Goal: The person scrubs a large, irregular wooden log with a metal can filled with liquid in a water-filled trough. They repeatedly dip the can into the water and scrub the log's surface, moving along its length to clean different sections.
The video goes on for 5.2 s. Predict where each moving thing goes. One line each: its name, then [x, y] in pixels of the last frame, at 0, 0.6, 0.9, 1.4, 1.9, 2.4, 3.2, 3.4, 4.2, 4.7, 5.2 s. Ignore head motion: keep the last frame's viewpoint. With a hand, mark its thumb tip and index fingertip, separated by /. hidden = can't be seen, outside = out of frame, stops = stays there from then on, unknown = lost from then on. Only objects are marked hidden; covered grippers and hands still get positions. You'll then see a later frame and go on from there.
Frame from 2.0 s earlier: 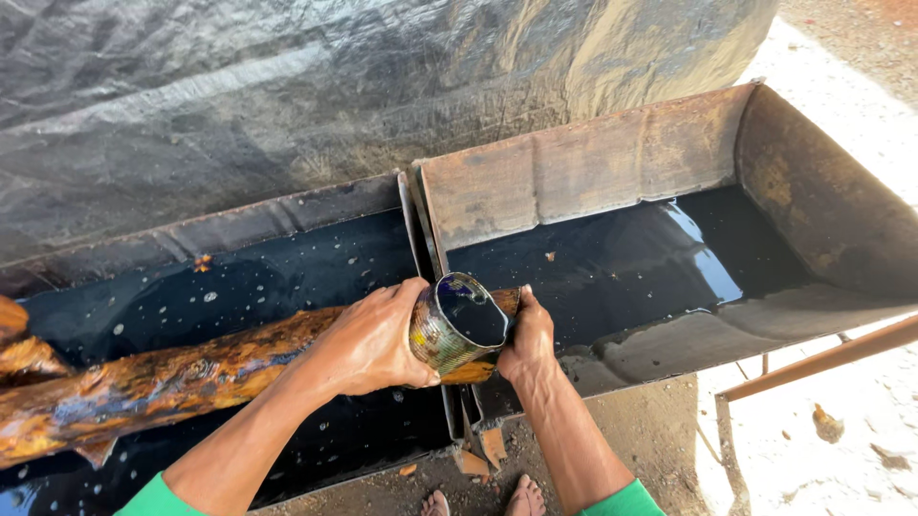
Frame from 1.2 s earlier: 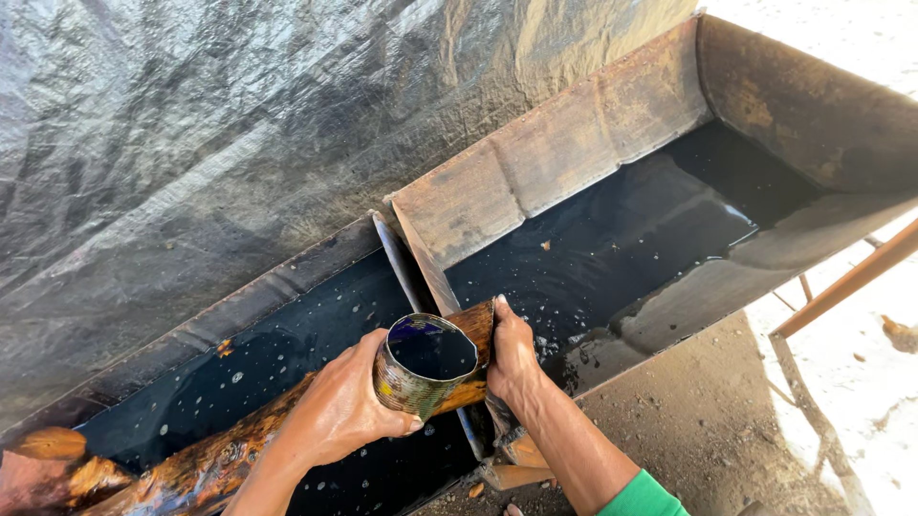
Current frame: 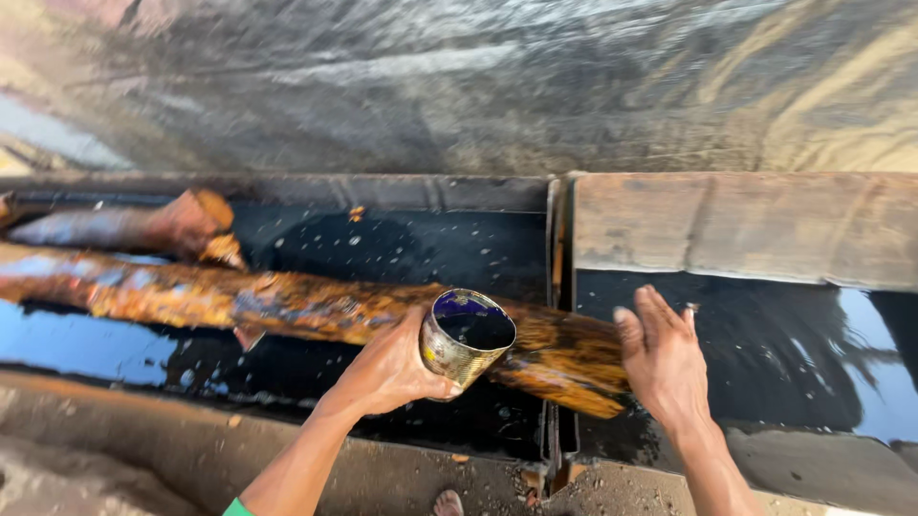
ribbed metal tin can: [465, 338] [373, 316] [380, 304] [355, 290] [347, 294] [338, 298] [355, 298] [345, 304] [255, 295] [225, 367] [267, 370]
left hand: [453, 393]/[437, 315] [348, 358]/[351, 293] [353, 344]/[362, 276] [328, 328]/[333, 275] [322, 332]/[324, 275] [319, 338]/[313, 279] [328, 331]/[334, 271] [316, 331]/[322, 273] [228, 317]/[228, 272] [200, 397]/[210, 348] [250, 375]/[257, 343]
right hand: [625, 320]/[642, 297] [448, 282]/[476, 304] [445, 282]/[456, 288] [446, 282]/[452, 292] [427, 275]/[435, 293] [436, 278]/[447, 287] [420, 279]/[428, 282] [416, 289]/[427, 289] [410, 289]/[421, 288] [398, 286]/[425, 289] [393, 284]/[416, 286]

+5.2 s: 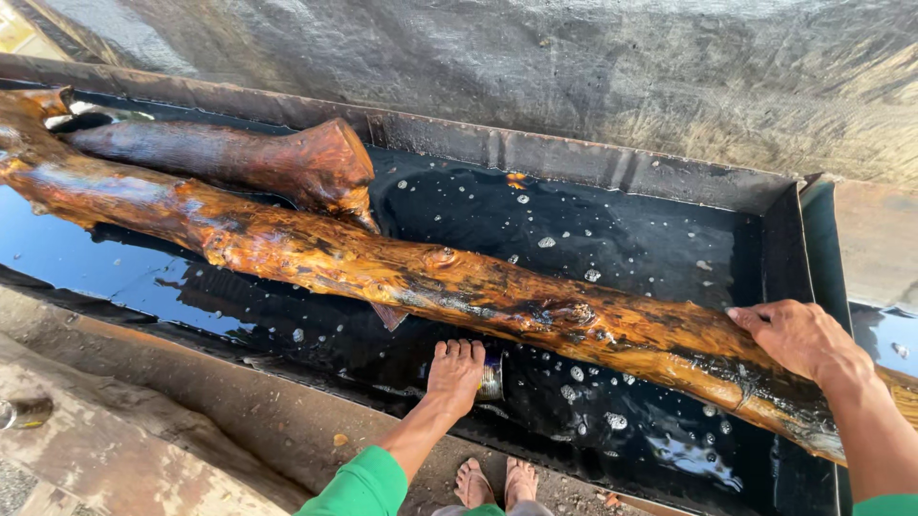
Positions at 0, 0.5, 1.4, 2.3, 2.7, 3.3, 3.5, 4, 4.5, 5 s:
ribbed metal tin can: [488, 377] [521, 384] [509, 318] [568, 298] [547, 291] [507, 282] [498, 281] [510, 277] [484, 268] [448, 260]
left hand: [464, 380]/[473, 341] [491, 396]/[506, 346] [489, 360]/[479, 279] [542, 345]/[539, 255] [521, 336]/[517, 252] [484, 327]/[476, 246] [475, 323]/[466, 246] [484, 311]/[479, 240] [454, 301]/[454, 233] [417, 283]/[421, 225]
right hand: [734, 311]/[742, 312] [737, 308]/[738, 311] [607, 291]/[606, 284] [625, 291]/[618, 290] [594, 279]/[601, 290] [543, 260]/[549, 267] [528, 258]/[533, 264] [544, 282]/[530, 267] [509, 259]/[501, 259] [482, 250]/[474, 248]

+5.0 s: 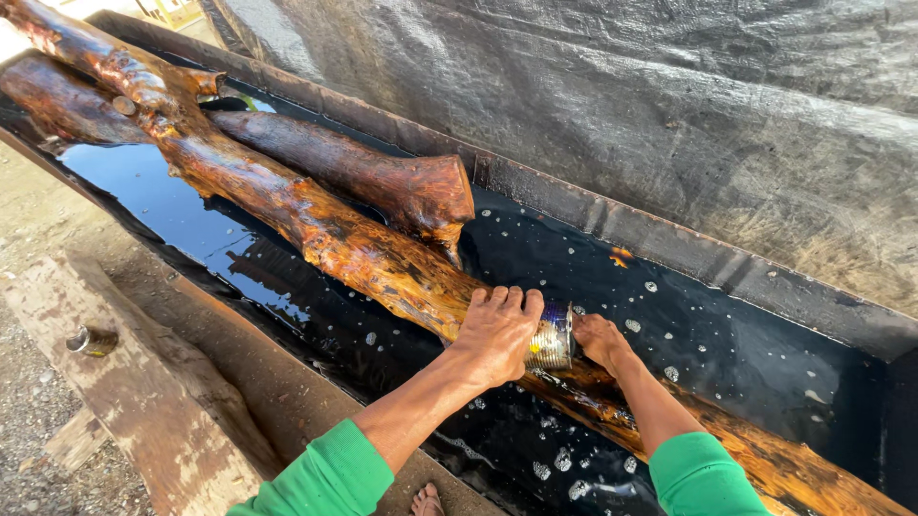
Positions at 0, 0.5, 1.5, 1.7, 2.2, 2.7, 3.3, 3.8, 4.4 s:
ribbed metal tin can: [549, 335] [503, 318] [366, 342] [370, 339] [380, 351] [345, 340] [318, 272] [316, 261] [310, 235]
left hand: [511, 349]/[530, 292] [465, 329]/[487, 277] [340, 337]/[362, 310] [360, 331]/[372, 311] [363, 360]/[391, 321] [313, 360]/[349, 311] [294, 304]/[305, 242] [292, 292]/[302, 234] [286, 266]/[296, 211]
right hand: [571, 325]/[561, 319] [534, 297]/[547, 312] [518, 294]/[542, 309] [517, 292]/[538, 309] [519, 287]/[538, 302] [459, 271]/[488, 274] [383, 241]/[409, 239] [384, 243]/[411, 241] [392, 229]/[401, 244]

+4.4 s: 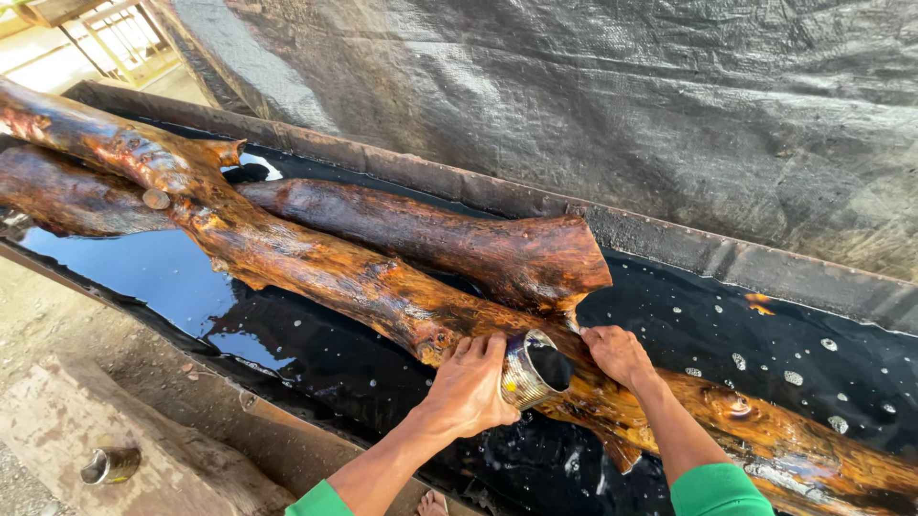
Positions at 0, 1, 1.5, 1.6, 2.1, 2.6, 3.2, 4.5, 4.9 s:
ribbed metal tin can: [531, 370] [518, 251] [518, 212] [522, 212] [501, 214] [522, 210] [525, 183] [472, 184] [434, 269]
left hand: [514, 420]/[496, 337] [508, 292]/[487, 231] [503, 244]/[493, 194] [505, 243]/[494, 191] [478, 240]/[480, 193] [494, 234]/[502, 182] [492, 204]/[511, 153] [440, 201]/[458, 150] [408, 297]/[404, 248]
right hand: [583, 329]/[587, 342] [557, 272]/[574, 222] [539, 264]/[562, 207] [537, 256]/[562, 203] [531, 255]/[556, 202] [536, 248]/[564, 189] [531, 238]/[558, 190] [527, 245]/[555, 196] [536, 228]/[555, 192]

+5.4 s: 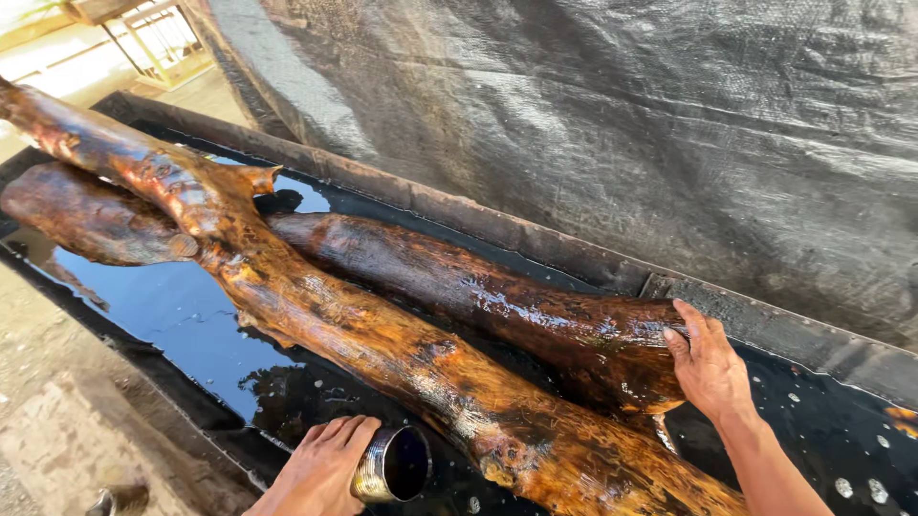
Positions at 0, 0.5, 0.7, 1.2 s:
ribbed metal tin can: [387, 464] [403, 450] [412, 454] [427, 467]
left hand: [355, 499]/[375, 421] [379, 453]/[403, 411] [389, 457]/[409, 416] [410, 475]/[414, 433]

